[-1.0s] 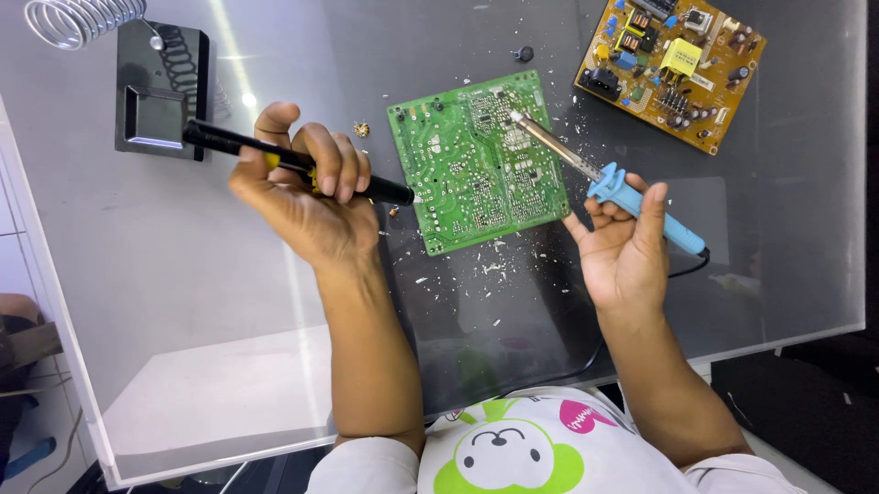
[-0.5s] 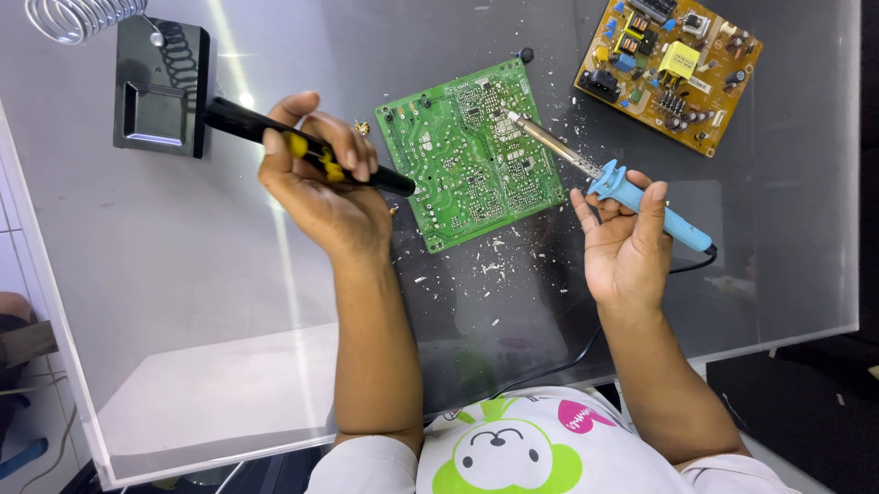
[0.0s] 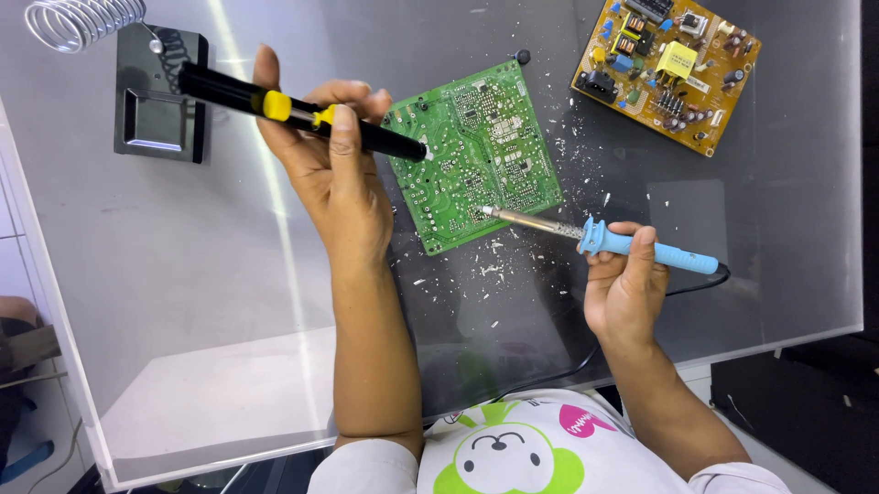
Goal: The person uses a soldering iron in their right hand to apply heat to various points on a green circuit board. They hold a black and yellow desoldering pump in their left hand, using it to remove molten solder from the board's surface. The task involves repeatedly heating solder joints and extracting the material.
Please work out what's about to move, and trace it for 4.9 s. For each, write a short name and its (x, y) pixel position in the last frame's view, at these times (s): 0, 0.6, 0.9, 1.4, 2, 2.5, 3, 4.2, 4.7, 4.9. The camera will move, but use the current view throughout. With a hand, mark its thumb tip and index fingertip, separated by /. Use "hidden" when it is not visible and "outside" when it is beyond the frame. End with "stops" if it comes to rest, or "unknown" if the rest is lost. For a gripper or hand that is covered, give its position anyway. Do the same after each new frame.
blue soldering iron: (604, 242) (590, 255) (591, 249) (571, 248) (551, 267) (553, 296) (622, 294) (653, 278) (662, 269) (676, 240)
black and yellow desoldering pump: (305, 115) (323, 126) (325, 125) (333, 123) (293, 212) (298, 260) (350, 242) (458, 222) (463, 216) (466, 205)
left hand: (342, 110)/(263, 64) (354, 116)/(354, 88) (357, 117)/(357, 88) (371, 120)/(365, 84) (321, 194)/(292, 166) (324, 242)/(298, 221) (388, 231)/(357, 202) (487, 217)/(479, 187) (492, 213)/(482, 182) (495, 203)/(484, 169)
right hand: (649, 231)/(616, 233) (614, 254)/(599, 247) (623, 246)/(601, 241) (598, 247)/(582, 238) (562, 266)/(551, 261) (545, 296)/(550, 290) (619, 283)/(621, 281) (659, 271)/(655, 265) (643, 253)/(646, 253) (626, 230)/(636, 225)

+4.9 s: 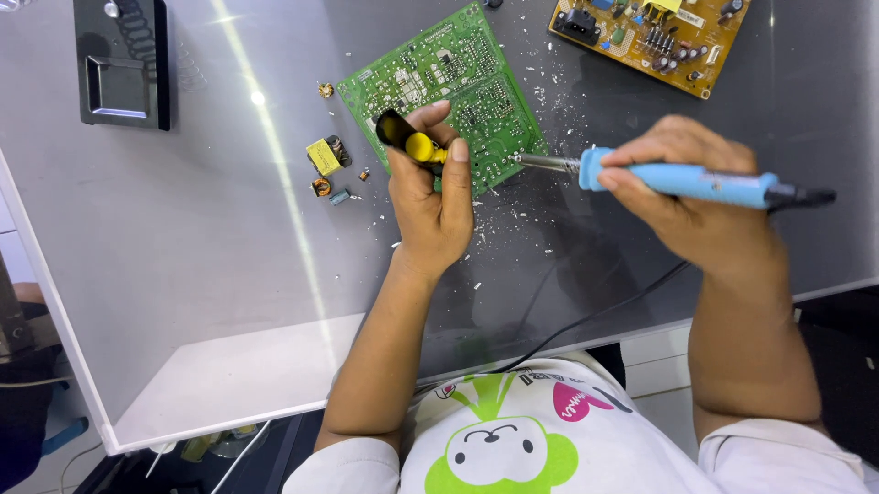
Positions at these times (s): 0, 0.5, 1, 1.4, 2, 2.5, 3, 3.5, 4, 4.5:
blue soldering iron: (654, 177) (623, 91) (620, 82) (634, 90) (641, 99) (674, 127) (704, 180) (688, 185) (690, 184) (681, 185)
black and yellow desoldering pump: (427, 151) (412, 126) (418, 121) (427, 121) (434, 123) (473, 126) (398, 136) (311, 156) (394, 146) (434, 168)
left hand: (457, 147)/(443, 111) (450, 120)/(426, 87) (455, 117)/(434, 82) (464, 116)/(441, 81) (470, 118)/(448, 83) (507, 126)/(493, 87) (413, 139)/(439, 138) (292, 140)/(298, 98) (404, 131)/(395, 107) (456, 144)/(453, 126)
right hand: (601, 171)/(611, 165) (571, 85)/(588, 96) (568, 86)/(579, 96) (584, 92)/(590, 101) (590, 104)/(595, 107) (637, 115)/(646, 114) (708, 158)/(698, 164) (688, 164)/(680, 170) (691, 165)/(682, 171) (680, 165)/(671, 171)

